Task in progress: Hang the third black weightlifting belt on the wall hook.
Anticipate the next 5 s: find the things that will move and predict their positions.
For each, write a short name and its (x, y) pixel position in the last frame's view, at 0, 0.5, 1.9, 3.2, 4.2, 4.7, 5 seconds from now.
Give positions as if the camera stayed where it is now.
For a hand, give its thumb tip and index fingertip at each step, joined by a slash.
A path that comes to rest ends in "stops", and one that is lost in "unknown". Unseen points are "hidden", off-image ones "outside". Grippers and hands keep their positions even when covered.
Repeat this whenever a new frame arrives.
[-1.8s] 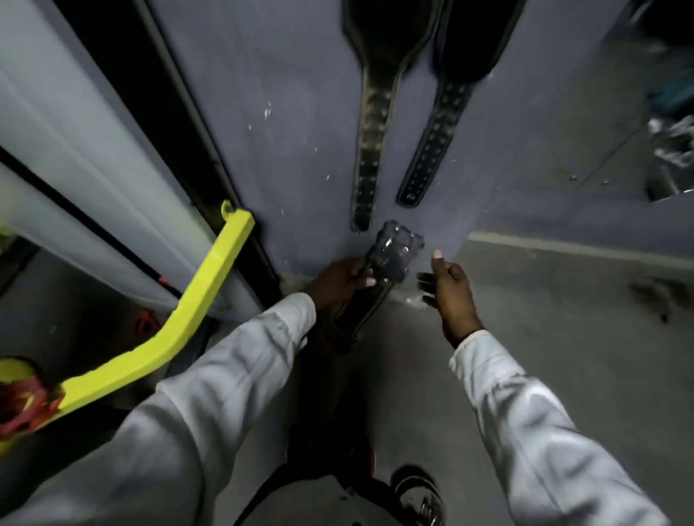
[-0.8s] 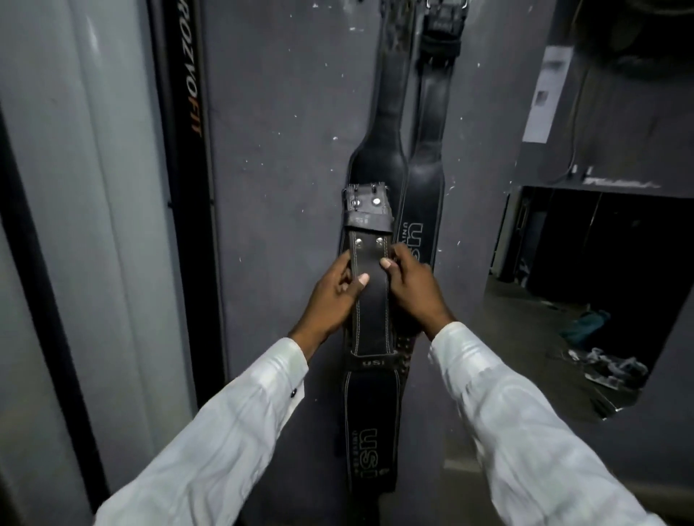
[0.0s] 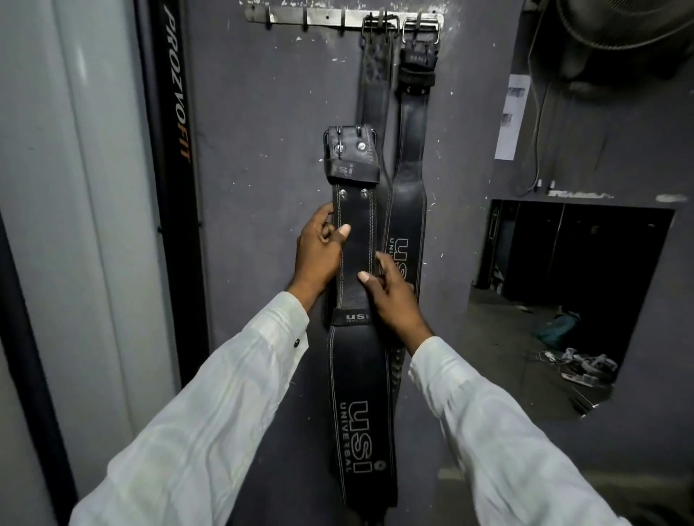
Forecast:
black leather USI weightlifting belt: (361, 401) (364, 377) (353, 351) (357, 345) (353, 334) (353, 349) (333, 393)
left hand: (347, 227)/(346, 206) (357, 254)/(347, 218) (348, 240)/(341, 205) (356, 322)/(352, 295) (345, 351)/(341, 323) (338, 215)/(340, 220) (327, 224)/(334, 220)
right hand: (363, 276)/(369, 255) (371, 286)/(376, 262) (355, 374)/(350, 354) (372, 237)/(376, 220) (375, 225)/(381, 206) (362, 252)/(361, 233) (367, 223)/(362, 221)

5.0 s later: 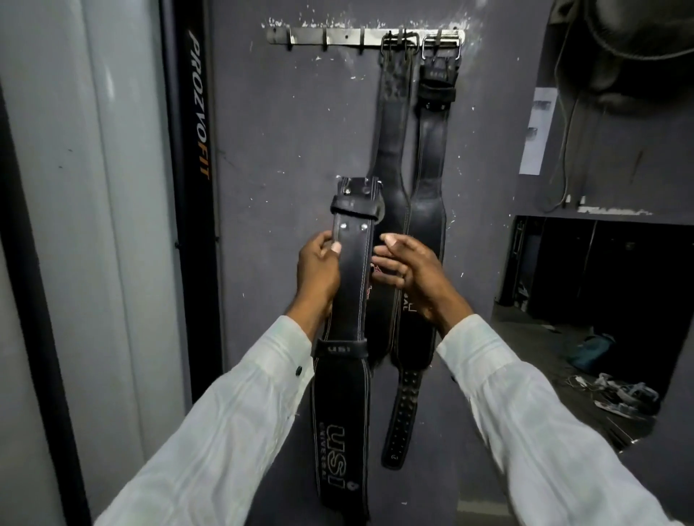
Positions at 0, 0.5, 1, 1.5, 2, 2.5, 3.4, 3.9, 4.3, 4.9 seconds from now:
black leather USI weightlifting belt: (342, 423) (335, 422) (325, 384) (333, 314) (345, 273) (334, 245) (342, 261) stops
left hand: (340, 244)/(348, 239) (338, 239)/(330, 214) (327, 231)/(320, 201) (337, 191)/(336, 162) (343, 125)/(339, 96) (341, 68)/(350, 40) (341, 177)/(338, 165) (341, 225)/(337, 206) (340, 260)/(334, 243) (341, 301)/(337, 284)
right hand: (381, 244)/(376, 240) (352, 254)/(357, 224) (340, 236)/(349, 208) (352, 196)/(364, 171) (355, 131)/(368, 93) (361, 70)/(367, 41) (350, 184)/(355, 176) (347, 226)/(359, 216) (348, 264)/(357, 254) (348, 308)/(355, 304)

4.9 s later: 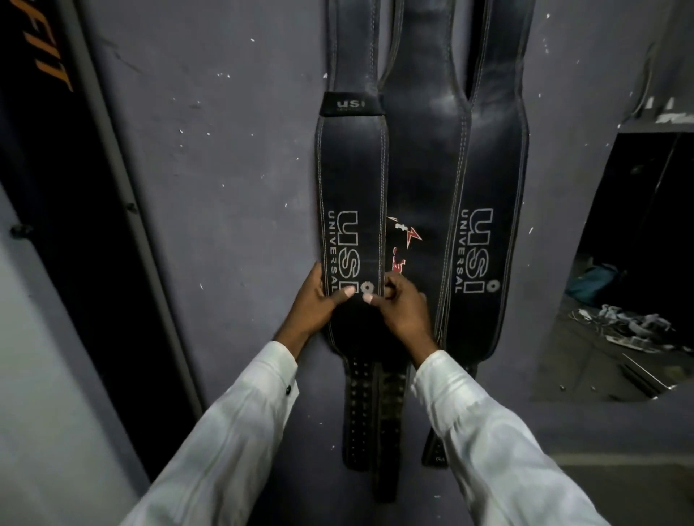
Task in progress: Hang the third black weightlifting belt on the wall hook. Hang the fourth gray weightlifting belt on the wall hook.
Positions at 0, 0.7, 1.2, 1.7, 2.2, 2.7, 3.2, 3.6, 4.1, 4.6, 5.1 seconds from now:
black leather USI weightlifting belt: (351, 228) (329, 364) (395, 304) stops
left hand: (350, 290)/(340, 263) (346, 473)/(352, 469) outside outside outside outside outside outside outside (426, 463)/(446, 468) (393, 397)/(427, 394)
right hand: (362, 298)/(371, 292) (370, 489)/(378, 477) outside outside outside outside outside outside outside (485, 482)/(454, 477) (486, 389)/(510, 425)

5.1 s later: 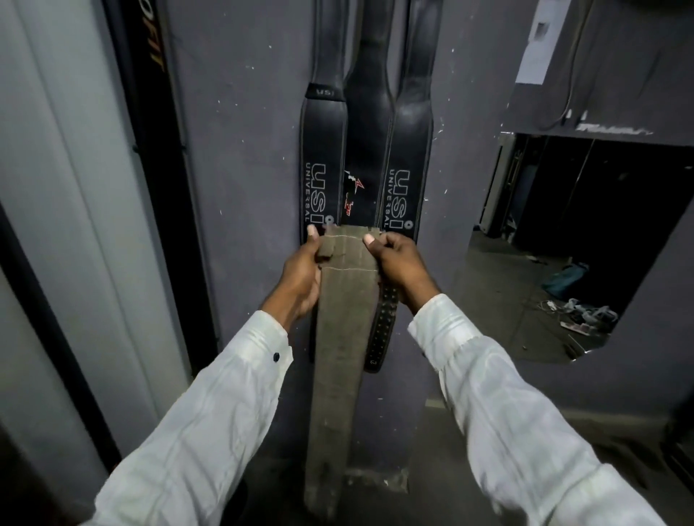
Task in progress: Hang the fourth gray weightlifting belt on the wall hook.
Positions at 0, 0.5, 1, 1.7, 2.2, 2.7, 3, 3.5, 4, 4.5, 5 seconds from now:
gray-olive canvas weightlifting belt: (340, 358) (339, 327) (337, 306) (337, 279) (330, 264) (321, 264) (332, 267) (341, 264) (350, 256) (352, 251) (347, 281)
left hand: (321, 231)/(342, 243) (335, 214)/(333, 200) (320, 173)/(321, 164) (322, 136)/(321, 124) (307, 91)/(305, 78) (320, 93)/(318, 81) (332, 106)/(336, 90) (341, 187)/(343, 174) (344, 222)/(346, 220) (340, 273)/(338, 284) (339, 121)/(340, 131)
right hand: (367, 238)/(374, 252) (360, 211)/(365, 222) (350, 218)/(347, 231) (350, 249)/(344, 254) (334, 259)/(330, 245) (335, 224)/(330, 217) (358, 107)/(361, 100) (368, 105)/(376, 92) (381, 89)/(390, 80) (382, 77)/(391, 65) (354, 147)/(352, 138)

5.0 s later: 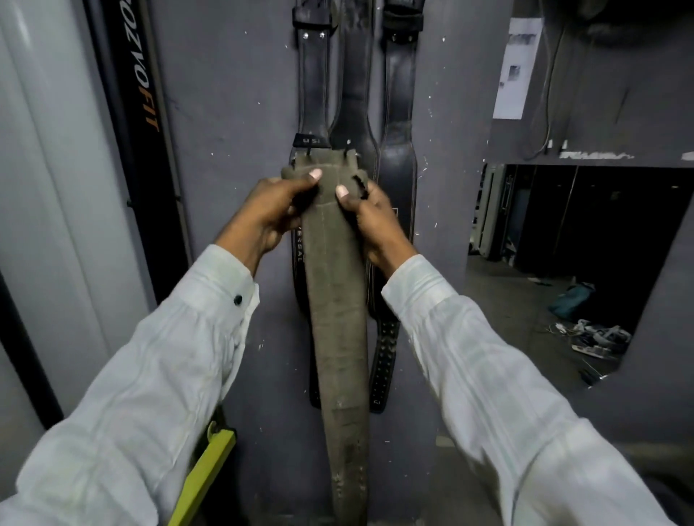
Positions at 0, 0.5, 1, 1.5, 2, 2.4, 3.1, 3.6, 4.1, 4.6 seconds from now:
gray-olive canvas weightlifting belt: (339, 325) (334, 355) (342, 356) (319, 365) (287, 352) (266, 279) (296, 179) (285, 181) (280, 188) (282, 194)
left hand: (321, 174)/(322, 182) (331, 205)/(337, 211) (325, 198)/(335, 210) (291, 189)/(299, 205) (257, 184)/(257, 187) (230, 105)/(215, 103) outside outside (268, 93)/(265, 89) (272, 179)/(272, 177)
right hand: (337, 196)/(336, 187) (340, 216)/(346, 221) (347, 161)/(342, 199) (323, 183)/(319, 226) (294, 188)/(306, 194) (266, 112)/(285, 98) outside outside (279, 103)/(290, 72) (280, 181)/(287, 178)

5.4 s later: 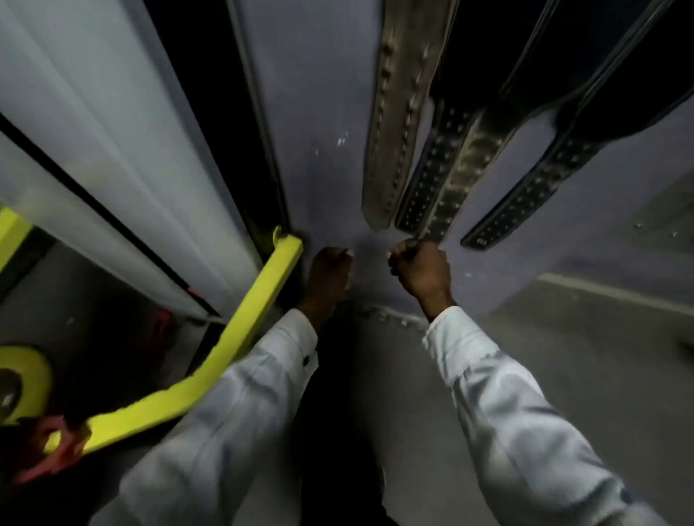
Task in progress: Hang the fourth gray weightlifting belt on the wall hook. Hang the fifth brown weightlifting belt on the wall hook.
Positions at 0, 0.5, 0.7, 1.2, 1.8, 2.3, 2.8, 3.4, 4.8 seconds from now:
brown canvas weightlifting belt: hidden (305, 368) (305, 368) (302, 374) (340, 387) (416, 407) (482, 363) (524, 184) (679, 116)
left hand: (351, 255)/(357, 255) (330, 400)/(330, 401) (313, 401)/(315, 400) (306, 390)/(304, 388) (311, 355)/(325, 368) (345, 292)/(376, 296) (538, 227)/(546, 165) unknown
right hand: (386, 253)/(388, 265) (360, 388)/(361, 382) (345, 393)/(343, 390) (327, 381)/(326, 368) (342, 380)/(343, 364) (416, 346)/(413, 332) (616, 180)/(598, 121) unknown

